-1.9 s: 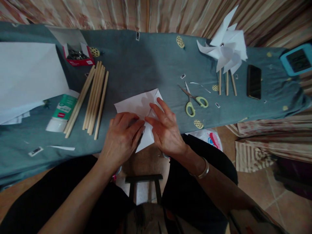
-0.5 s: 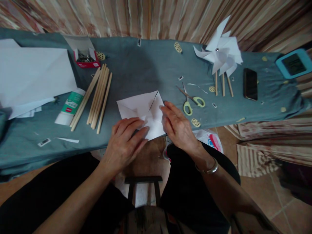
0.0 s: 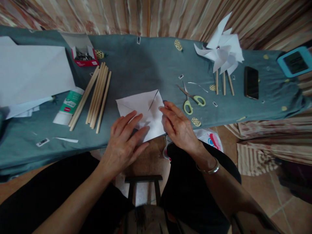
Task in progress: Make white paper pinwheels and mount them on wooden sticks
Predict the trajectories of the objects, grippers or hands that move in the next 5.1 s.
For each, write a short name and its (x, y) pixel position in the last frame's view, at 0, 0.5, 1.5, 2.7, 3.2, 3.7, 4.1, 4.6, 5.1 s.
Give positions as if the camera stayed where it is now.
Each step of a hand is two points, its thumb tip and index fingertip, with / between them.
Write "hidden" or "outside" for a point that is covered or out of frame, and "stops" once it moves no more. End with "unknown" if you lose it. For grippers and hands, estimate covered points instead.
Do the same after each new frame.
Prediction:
white paper square with pinwheel cuts: (144, 116) (140, 115) (139, 113) (136, 112) stops
left hand: (146, 142)/(150, 131) (133, 136)/(138, 129) (131, 135)/(137, 133) (135, 138)/(142, 129) (136, 138)/(141, 131) stops
right hand: (166, 119)/(158, 109) (166, 126)/(154, 115) (158, 133)/(154, 131) (146, 118)/(144, 119) (144, 118)/(144, 118) (144, 119)/(143, 118) (145, 118)/(139, 118) (144, 121)/(138, 118) (143, 124)/(132, 116)

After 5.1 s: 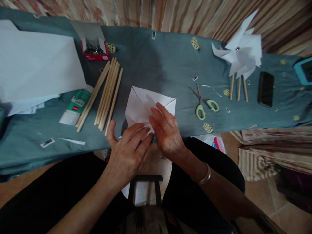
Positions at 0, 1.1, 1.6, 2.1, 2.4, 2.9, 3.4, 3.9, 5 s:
white paper square with pinwheel cuts: (148, 115) (150, 113) (152, 114) (151, 115) (148, 115) (150, 115) (156, 117) (155, 118) (156, 121)
left hand: (147, 143)/(155, 137) (142, 133)/(151, 131) (140, 131)/(152, 125) (158, 146)/(163, 141) (151, 143)/(157, 140) (151, 141)/(159, 137) (152, 140)/(160, 138) (145, 142)/(153, 141) (151, 144)/(155, 139)
right hand: (154, 127)/(143, 118) (176, 102)/(172, 92) (181, 110)/(180, 102) (177, 107)/(170, 98) (177, 112)/(171, 102) (168, 140)/(169, 116) (183, 133)/(178, 130) (179, 136)/(170, 128) (166, 142)/(161, 141)

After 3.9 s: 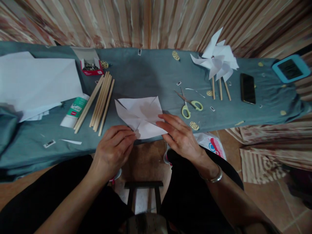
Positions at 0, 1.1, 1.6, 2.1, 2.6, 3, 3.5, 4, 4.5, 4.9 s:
left hand: (133, 140)/(139, 138) (140, 142)/(143, 138) (139, 141)/(142, 137) (137, 138)/(142, 130) (137, 135)/(141, 130) (135, 137)/(141, 130) (134, 137)/(139, 129) (133, 138)/(139, 129) stops
right hand: (163, 133)/(155, 127) (152, 139)/(148, 138) (149, 139)/(148, 140) (146, 124)/(145, 125) (145, 120)/(143, 122) (144, 119)/(142, 121) (144, 118)/(142, 121) stops

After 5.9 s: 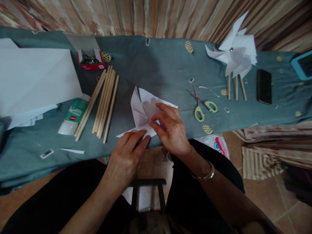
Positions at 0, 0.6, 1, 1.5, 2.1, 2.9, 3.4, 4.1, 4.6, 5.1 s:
white paper square with pinwheel cuts: (148, 119) (148, 118) (148, 116) (149, 119) (152, 119) (153, 119) (155, 113) (164, 120) (161, 119) (159, 118)
left hand: (144, 147)/(151, 137) (144, 147)/(150, 137) (144, 144)/(149, 136) (142, 139)/(146, 132) (146, 140)/(150, 134) (162, 146)/(166, 141) (152, 139)/(156, 137) (159, 144)/(162, 139) (158, 145)/(161, 140) (156, 145)/(165, 134)
right hand: (152, 122)/(151, 120) (152, 128)/(145, 122) (152, 128)/(144, 121) (153, 128)/(145, 122) (173, 110)/(168, 99) (177, 114)/(175, 100) (174, 105)/(176, 92) (190, 134)/(181, 130) (175, 137)/(174, 137) (169, 126)/(166, 128)

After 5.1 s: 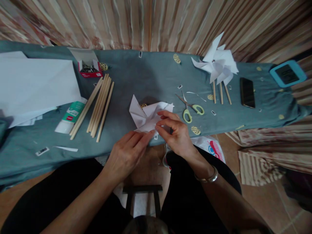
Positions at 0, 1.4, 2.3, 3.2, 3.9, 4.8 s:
left hand: (146, 144)/(153, 133) (145, 142)/(150, 134) (145, 141)/(149, 133) (145, 142)/(149, 134) (149, 138)/(151, 133) (151, 136)/(154, 132)
right hand: (158, 127)/(155, 128) (153, 123)/(150, 125) (153, 123)/(150, 123) (153, 128)/(147, 123) (154, 131)/(148, 123) (155, 128)/(148, 122)

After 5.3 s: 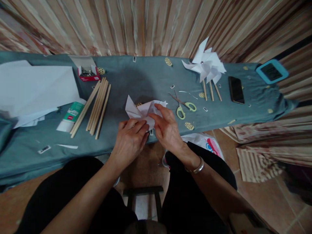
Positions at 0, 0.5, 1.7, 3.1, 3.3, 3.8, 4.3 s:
white paper square with pinwheel cuts: (145, 115) (145, 114) (144, 121) (142, 118) (143, 117) (140, 118) (141, 119)
left hand: (147, 132)/(150, 128) (147, 132)/(150, 128) (131, 117)/(137, 117) (144, 122)/(142, 117) (145, 121)/(143, 116) stops
right hand: (155, 123)/(147, 116) (151, 125)/(145, 118) (152, 131)/(143, 123) (165, 125)/(168, 102) (169, 112)/(165, 103) (159, 120)/(151, 113) (154, 122)/(154, 111)

